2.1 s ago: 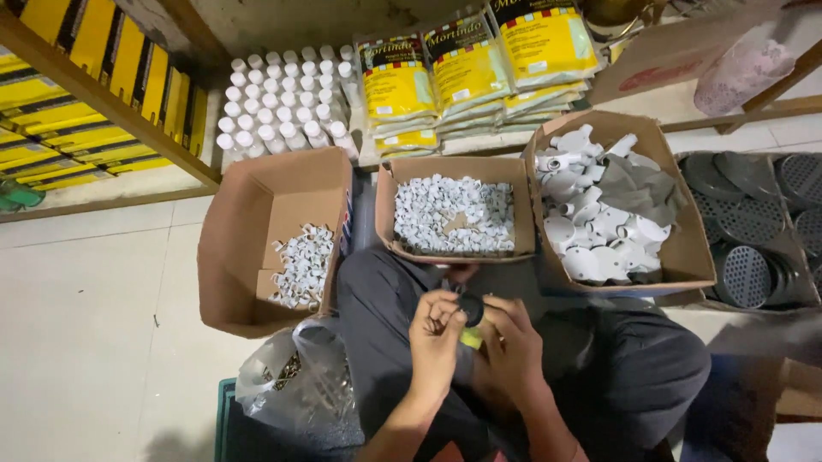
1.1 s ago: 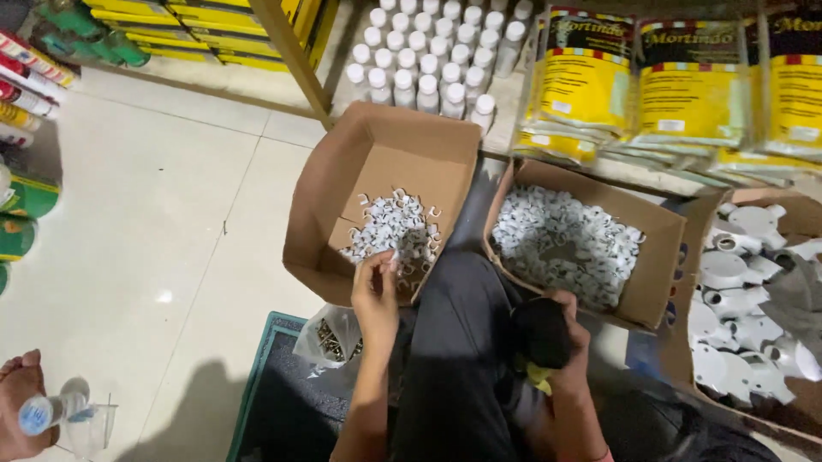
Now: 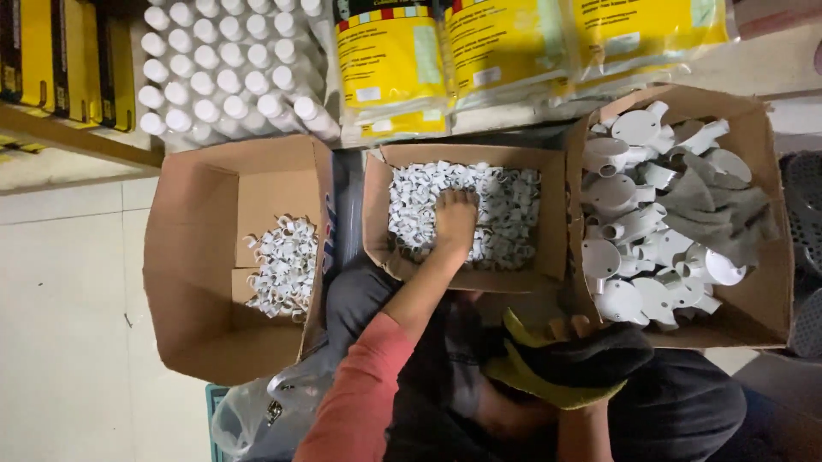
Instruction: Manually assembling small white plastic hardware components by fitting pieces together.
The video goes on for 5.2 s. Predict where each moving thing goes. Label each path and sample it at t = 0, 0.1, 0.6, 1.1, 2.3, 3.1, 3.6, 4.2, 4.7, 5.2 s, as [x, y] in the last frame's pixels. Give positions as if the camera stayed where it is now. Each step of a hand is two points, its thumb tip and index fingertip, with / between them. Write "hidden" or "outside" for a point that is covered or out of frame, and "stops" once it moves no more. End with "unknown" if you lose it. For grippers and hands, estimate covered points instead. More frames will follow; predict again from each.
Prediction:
black and yellow-green cloth: [572, 363] [566, 353] [570, 367] [498, 371] [488, 414] [475, 420] [415, 361] [432, 369] [476, 416] [508, 450]
few small white plastic clips: hidden hidden [457, 203] [514, 380] [485, 411] [439, 418] [362, 379] [277, 334] [444, 416] [505, 445]
left hand: [467, 208]/[468, 200] [465, 211]/[466, 199] [462, 210]/[466, 201] [508, 398]/[520, 392] [473, 420]/[487, 379] [466, 412]/[463, 408] [359, 378]/[365, 383] [288, 340]/[255, 324] [427, 431]/[423, 383] [493, 439]/[506, 434]
right hand: [598, 359]/[603, 331] [595, 361]/[599, 334] [513, 311]/[520, 289] [514, 368]/[513, 354] [496, 404]/[492, 389] [487, 391]/[480, 408] [424, 328]/[439, 353] [414, 337]/[400, 328] [500, 414]/[478, 372] [510, 437]/[503, 406]

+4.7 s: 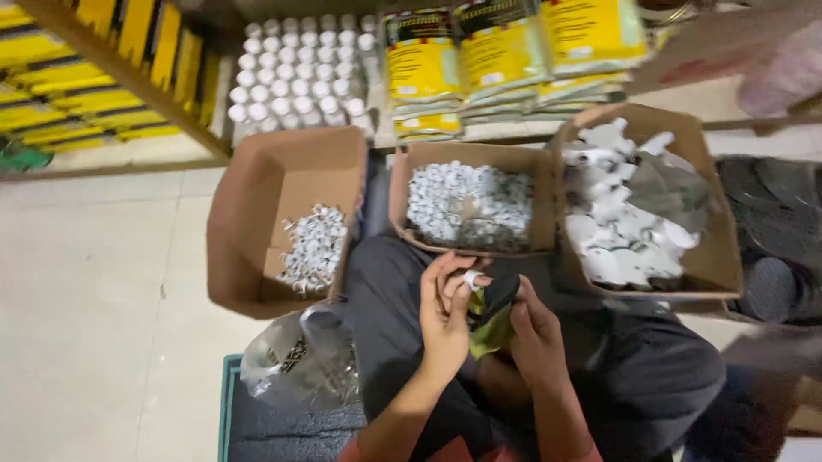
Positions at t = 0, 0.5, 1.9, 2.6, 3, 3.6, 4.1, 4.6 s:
black and yellow-green cloth: [493, 312] [520, 336] [464, 301] [475, 288] [547, 285] [559, 299] [502, 302] [513, 313]
few small white plastic clips: [471, 278] [519, 313] [427, 281] hidden hidden hidden hidden hidden
few small white plastic clips: hidden hidden hidden hidden hidden [452, 197] [477, 266] [481, 298]
left hand: [459, 286]/[455, 257] [509, 309]/[519, 303] [415, 285]/[419, 272] [362, 243]/[347, 230] [448, 207]/[443, 190] [458, 203]/[454, 201] [497, 281]/[492, 275] [502, 304]/[498, 302]
right hand: [514, 302]/[494, 280] [522, 323]/[515, 300] [462, 284]/[461, 276] [517, 260]/[518, 270] [552, 258]/[550, 255] [536, 274]/[531, 262] [512, 285]/[503, 277] [522, 307]/[509, 296]

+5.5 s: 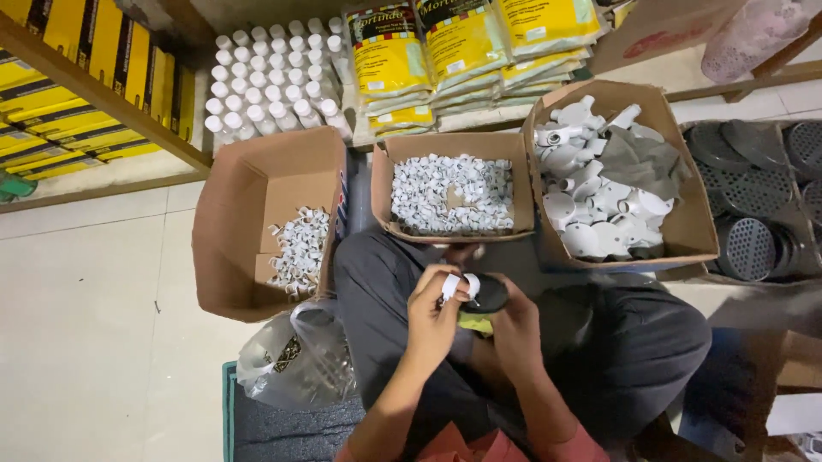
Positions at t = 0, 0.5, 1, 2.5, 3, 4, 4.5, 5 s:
black and yellow-green cloth: [484, 303] [476, 306] [431, 296] [496, 300] [487, 305] [457, 301] [430, 285] [446, 276]
few small white plastic clips: [457, 287] [448, 287] [337, 278] [483, 285] [460, 296] [443, 282] [316, 274] [305, 258]
left hand: [461, 287]/[466, 293] [458, 287]/[463, 299] [339, 280]/[345, 282] [478, 293]/[476, 278] [476, 289]/[480, 286] [442, 286]/[443, 285] [321, 275]/[320, 279] [283, 270]/[289, 253]
right hand: [485, 295]/[472, 284] [481, 292]/[464, 281] [423, 288]/[411, 282] [500, 294]/[487, 288] [491, 295]/[482, 290] [461, 287]/[455, 284] [430, 264]/[421, 268] [438, 263]/[426, 252]

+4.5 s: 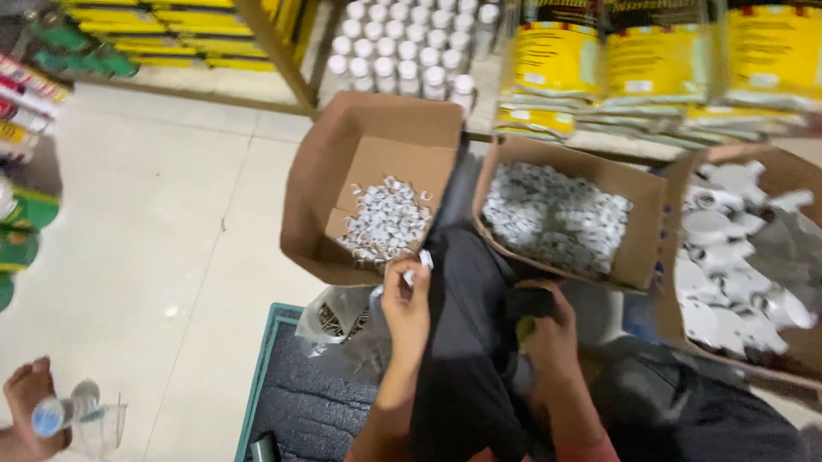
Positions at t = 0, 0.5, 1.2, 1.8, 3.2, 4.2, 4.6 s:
black and yellow-green cloth: [528, 314] [545, 309] [586, 353] [594, 362] [521, 328] [628, 356] [642, 357]
few small white plastic clips: [419, 266] [415, 246] [506, 301] [613, 365] [379, 247] hidden hidden
left hand: [423, 268]/[421, 271] [392, 253]/[397, 234] [593, 356]/[586, 333] [614, 363]/[618, 356] [380, 246]/[382, 247] [531, 245]/[553, 226] [548, 239]/[557, 227]
right hand: [534, 292]/[524, 294] [541, 293]/[530, 276] [573, 353]/[578, 339] [600, 353]/[592, 346] [526, 325]/[515, 312] [663, 347]/[658, 366] [693, 359]/[681, 368]

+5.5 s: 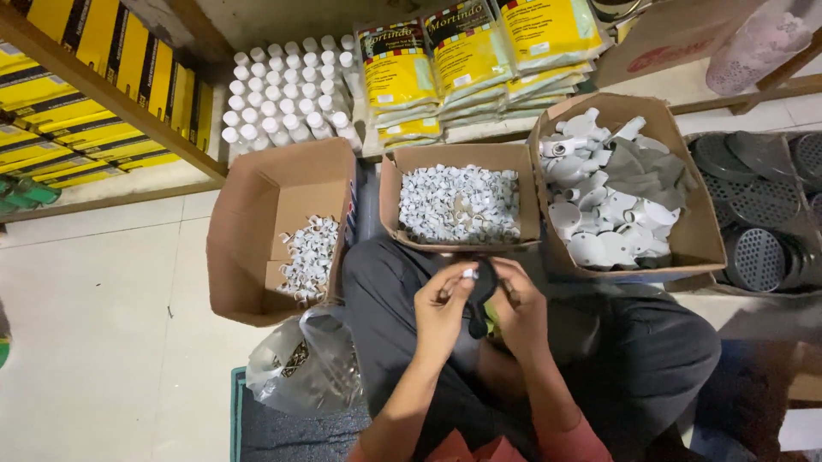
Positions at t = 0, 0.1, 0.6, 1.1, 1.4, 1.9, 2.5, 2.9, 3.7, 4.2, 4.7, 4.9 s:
black and yellow-green cloth: [483, 298] [481, 304] [488, 312] [496, 313] [500, 309] [507, 303] [461, 311] [434, 302] [465, 304] [511, 317] [499, 323] [490, 317]
few small white plastic clips: [469, 273] [468, 278] [457, 281] [467, 307] [464, 310] [488, 294] [434, 287] [333, 291] [406, 279] [429, 293] [456, 309] [468, 317]
left hand: [474, 279]/[476, 266] [470, 281]/[474, 268] [449, 277]/[458, 270] [497, 308]/[490, 298] [493, 304]/[488, 301] [482, 297]/[488, 305] [424, 288]/[431, 295] [327, 280]/[338, 282] [404, 284]/[403, 266] [486, 299]/[495, 308] [477, 318]/[489, 330] [453, 308]/[460, 321]
right hand: [492, 282]/[483, 267] [485, 286]/[475, 269] [501, 300]/[496, 283] [512, 297]/[494, 284] [516, 302]/[507, 296] [531, 293]/[510, 294] [467, 286]/[462, 290] [422, 274]/[426, 276] [474, 284]/[459, 268] [517, 306]/[516, 292] [506, 316]/[511, 306] [496, 298]/[495, 293]

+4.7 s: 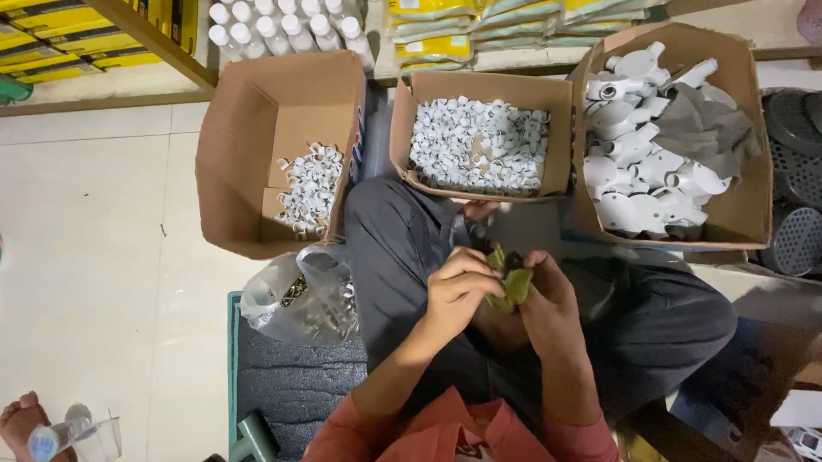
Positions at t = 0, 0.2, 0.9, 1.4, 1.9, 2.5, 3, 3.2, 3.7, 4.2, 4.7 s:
black and yellow-green cloth: [509, 280] [499, 271] [472, 262] [472, 262] [472, 262] [472, 262] [472, 262] [472, 262] [472, 262] [467, 268] [503, 299]
few small white plastic clips: [469, 266] [481, 276] [283, 217] hidden hidden hidden hidden hidden hidden hidden hidden
few small white plastic clips: hidden hidden hidden hidden hidden hidden hidden [499, 144] [460, 201] [429, 241] [477, 234]
left hand: [493, 281]/[503, 293] [467, 265]/[472, 279] [299, 215]/[285, 215] [351, 300]/[358, 305] [299, 237]/[295, 207] [441, 155]/[451, 131] [490, 147]/[502, 129] [491, 148]/[497, 132] [459, 204]/[456, 188] [423, 241]/[424, 231] [467, 264]/[478, 240]
right hand: [519, 276]/[526, 266] [511, 254]/[511, 250] [377, 249]/[368, 239] [363, 286]/[369, 290] [326, 223]/[322, 208] [476, 149]/[478, 132] [510, 129]/[510, 126] [510, 144]/[508, 140] [482, 197]/[483, 185] [476, 258]/[483, 262] [501, 293]/[504, 247]

